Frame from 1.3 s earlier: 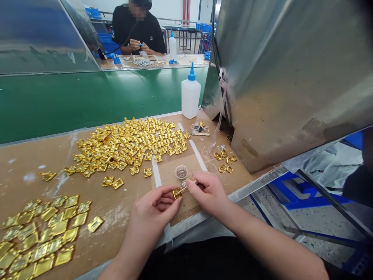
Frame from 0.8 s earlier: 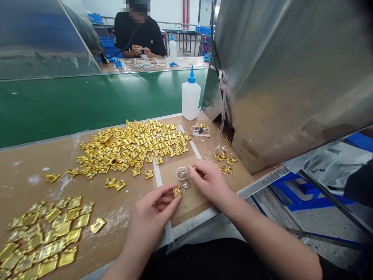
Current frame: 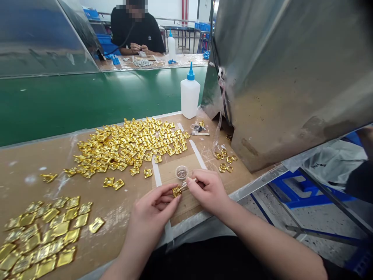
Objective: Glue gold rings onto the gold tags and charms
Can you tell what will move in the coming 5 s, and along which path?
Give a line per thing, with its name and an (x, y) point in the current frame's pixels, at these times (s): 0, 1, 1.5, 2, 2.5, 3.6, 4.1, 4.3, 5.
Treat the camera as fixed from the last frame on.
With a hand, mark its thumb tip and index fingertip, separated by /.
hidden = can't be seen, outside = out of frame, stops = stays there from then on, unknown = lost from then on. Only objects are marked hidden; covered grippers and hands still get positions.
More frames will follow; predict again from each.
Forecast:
gold rectangular tag: (177, 191) (174, 191) (180, 199) (190, 211) (190, 214) (193, 215) (194, 219) (187, 222) (163, 209)
thin glue applicator stick: (186, 186) (187, 171) stops
gold ring: (230, 168) (233, 172) (235, 174) (223, 225) (213, 220) (196, 224) (197, 230) (189, 235) (159, 215)
right hand: (188, 180)/(201, 191) (210, 170)/(210, 170) (229, 174)/(231, 176) (215, 222)/(211, 214) (207, 230)/(210, 225) (196, 234)/(197, 233) (192, 249)/(202, 226) (180, 265)/(196, 222) (172, 245)/(165, 208)

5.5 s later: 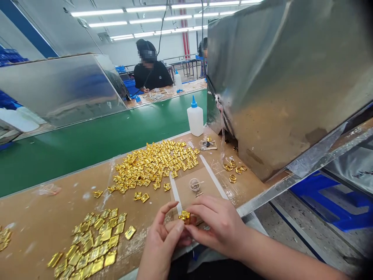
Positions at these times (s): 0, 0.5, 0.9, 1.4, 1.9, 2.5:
gold rectangular tag: (184, 215) (163, 209) (155, 199) stops
gold rectangular tag: (130, 233) (127, 232) (126, 235) (180, 200) (188, 203) (188, 205)
thin glue applicator stick: (199, 184) (199, 184) (199, 184) (195, 183) (202, 187) (197, 196)
gold ring: (184, 219) (164, 211) (155, 197) stops
left hand: (187, 219)/(177, 206) (127, 234)/(129, 230) (129, 235)/(132, 233) (186, 203)/(184, 191) (193, 208)/(190, 200) (194, 209)/(191, 204)
right hand: (189, 225)/(187, 217) (167, 213)/(171, 212) (176, 208)/(180, 209) (196, 181)/(202, 187) (204, 179)/(210, 190) (197, 192)/(205, 202)

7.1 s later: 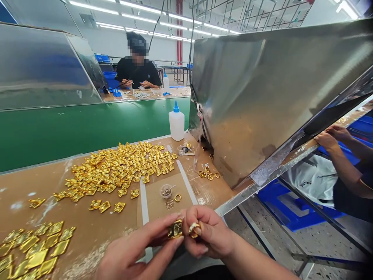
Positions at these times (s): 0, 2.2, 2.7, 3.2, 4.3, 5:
gold rectangular tag: (176, 229) (167, 244) (156, 257) outside outside outside
gold ring: (194, 229) (169, 235) (156, 246) (145, 274) outside outside
right hand: (199, 230)/(196, 233) (168, 259)/(160, 241) outside/(151, 258) outside/(153, 272) outside outside

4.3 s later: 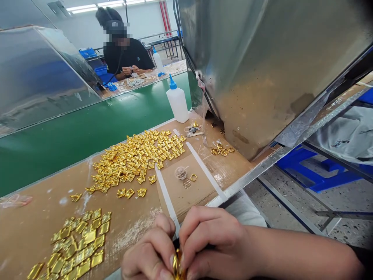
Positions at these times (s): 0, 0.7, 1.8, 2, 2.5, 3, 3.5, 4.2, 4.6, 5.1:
gold rectangular tag: (178, 276) outside outside (178, 279) (145, 212) (144, 202) (143, 195) stops
gold rectangular tag: (97, 214) (97, 214) (97, 214) (97, 214) (97, 214) (97, 215) (98, 216) (173, 191) (180, 194) (181, 195)
thin glue applicator stick: (184, 170) (184, 170) (184, 170) (184, 170) (184, 170) (184, 170) (182, 171) (180, 170) (186, 170) (185, 186)
gold ring: (176, 264) (180, 263) (177, 263) (178, 260) (144, 210) (143, 201) (142, 194) stops
left hand: outside outside outside outside (148, 224)/(149, 221) (115, 212)/(123, 204) (98, 212)/(97, 217) (172, 191)/(178, 182) (185, 197)/(183, 186) (186, 197)/(185, 186)
right hand: outside/(184, 275) outside/(184, 279) outside/(183, 274) outside/(184, 272) (196, 198)/(195, 195) (202, 176)/(202, 180) (182, 169)/(192, 173) (181, 170)/(187, 172) (187, 165)/(196, 172) (185, 179)/(198, 186)

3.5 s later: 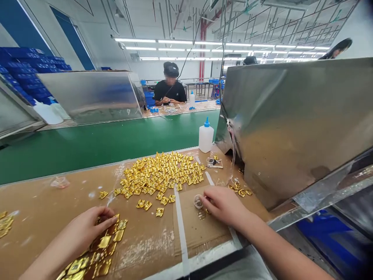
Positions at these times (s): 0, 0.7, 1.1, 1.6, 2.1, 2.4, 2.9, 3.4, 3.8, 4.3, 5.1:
gold rectangular tag: (115, 219) (191, 215) (195, 221) (196, 222) (195, 221) (193, 220) (194, 220) (194, 219) (192, 219) (200, 231) (203, 241)
thin glue applicator stick: (201, 199) (199, 198) (206, 199) (203, 215) (205, 208) (203, 197) (201, 217) (204, 198) (203, 201) stops
gold ring: (209, 210) (209, 210) (209, 210) (209, 210) (209, 210) (209, 210) (209, 210) (209, 210) (209, 208) (219, 226) (213, 245)
left hand: (118, 216)/(114, 220) (192, 216)/(193, 209) (199, 228)/(196, 216) (200, 228)/(199, 216) (197, 226)/(199, 215) (196, 225)/(198, 214) (195, 226)/(199, 215) (197, 225)/(198, 214) (198, 225)/(196, 215) (203, 241)/(204, 221) (211, 254)/(213, 229)
right hand: (201, 197)/(209, 204) (200, 198)/(205, 201) (206, 194)/(213, 204) (203, 208)/(214, 220) (207, 201)/(215, 214) (204, 194)/(212, 205) (202, 212)/(213, 223) (203, 195)/(211, 207) (208, 209)/(213, 207) (215, 227)/(218, 228) (212, 244)/(212, 246)

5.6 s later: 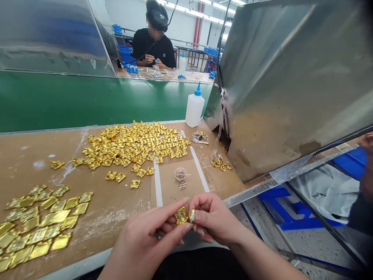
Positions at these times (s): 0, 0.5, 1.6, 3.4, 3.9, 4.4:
gold rectangular tag: (182, 215) (183, 222) (178, 222) (176, 217) (166, 196) (137, 195)
gold ring: (192, 215) (191, 221) (181, 226) (171, 226) (162, 202) (137, 196)
left hand: (188, 222)/(192, 199) (191, 231)/(194, 209) (191, 220)/(196, 215) unknown
right hand: (190, 216)/(190, 217) (199, 221)/(185, 218) (191, 229)/(177, 224) (182, 228)/(173, 236) (202, 201)/(192, 215) (195, 208)/(195, 223)

